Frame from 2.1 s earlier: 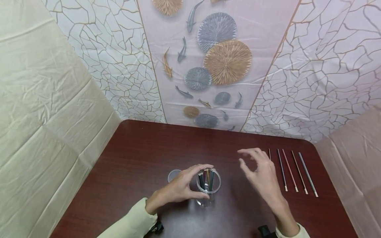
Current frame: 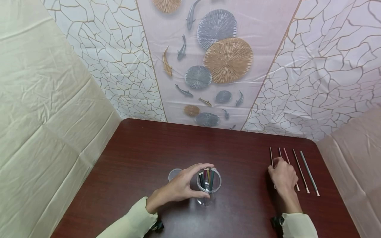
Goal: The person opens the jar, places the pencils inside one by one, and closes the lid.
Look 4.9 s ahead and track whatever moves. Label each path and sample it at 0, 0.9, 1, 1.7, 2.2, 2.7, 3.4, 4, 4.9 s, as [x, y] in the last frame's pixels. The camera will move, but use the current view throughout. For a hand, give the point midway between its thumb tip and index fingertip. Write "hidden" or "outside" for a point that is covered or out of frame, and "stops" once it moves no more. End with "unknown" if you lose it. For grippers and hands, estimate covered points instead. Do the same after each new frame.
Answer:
black pencil: [273, 166] [271, 166] [271, 166] [270, 162] [267, 150] [263, 142] [249, 145] [230, 149] [217, 153]
right hand: [275, 162] [275, 164] [275, 164] [273, 161] [270, 151] [268, 145] [254, 146] [235, 152] [222, 157]

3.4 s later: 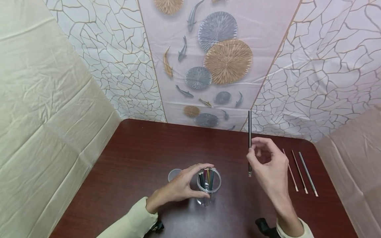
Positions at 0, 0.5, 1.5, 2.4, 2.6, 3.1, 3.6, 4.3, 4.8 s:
black pencil: [250, 143] [231, 149] [218, 153] [213, 161] [211, 169] [216, 180] [214, 179] stops
right hand: [254, 146] [235, 152] [222, 157] [218, 165] [220, 164] [224, 164] [220, 165] stops

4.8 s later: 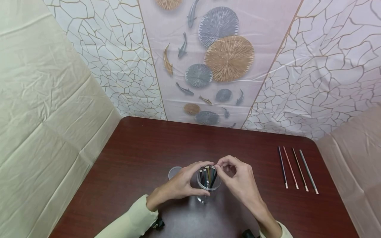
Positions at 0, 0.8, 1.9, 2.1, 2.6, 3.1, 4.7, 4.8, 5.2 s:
dark blue pencil: [283, 167] [283, 167] [283, 167] [283, 167] [283, 167] [283, 167] [282, 160] [282, 160] [282, 150]
right hand: [221, 166] [217, 172] [246, 152] [257, 148] [277, 151] [286, 160] [286, 160] [286, 160] [286, 152]

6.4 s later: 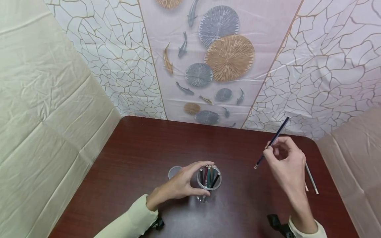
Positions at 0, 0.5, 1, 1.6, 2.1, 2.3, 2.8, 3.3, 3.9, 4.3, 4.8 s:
dark blue pencil: [271, 143] [254, 148] [232, 158] [222, 164] [216, 179] stops
right hand: [272, 146] [252, 150] [232, 161] [224, 167] [226, 164] [222, 168] [220, 170] [235, 159] [261, 147] [275, 148] [290, 158]

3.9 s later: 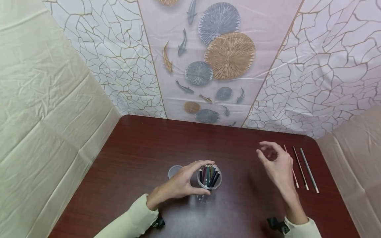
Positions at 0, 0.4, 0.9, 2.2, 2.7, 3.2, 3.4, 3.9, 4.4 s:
dark red pencil: [293, 173] [293, 173] [293, 173] [290, 164] [293, 161] [294, 151] [294, 148] [296, 144] hidden
right hand: [262, 146] [276, 147] [291, 157] [294, 164] [295, 160] [295, 150] [295, 146] [291, 141] [283, 140]

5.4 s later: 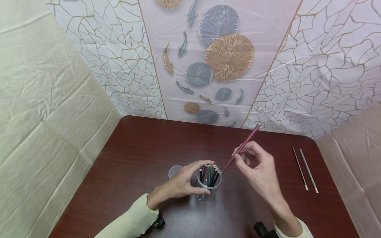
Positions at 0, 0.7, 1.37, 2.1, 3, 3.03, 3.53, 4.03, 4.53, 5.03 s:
dark red pencil: [239, 150] [220, 161] [217, 179] [217, 178] [213, 181] [213, 181] [211, 183] stops
right hand: [238, 153] [221, 165] [223, 163] [223, 167] [221, 175] [221, 175] [217, 181] [220, 178] [228, 172] [260, 151]

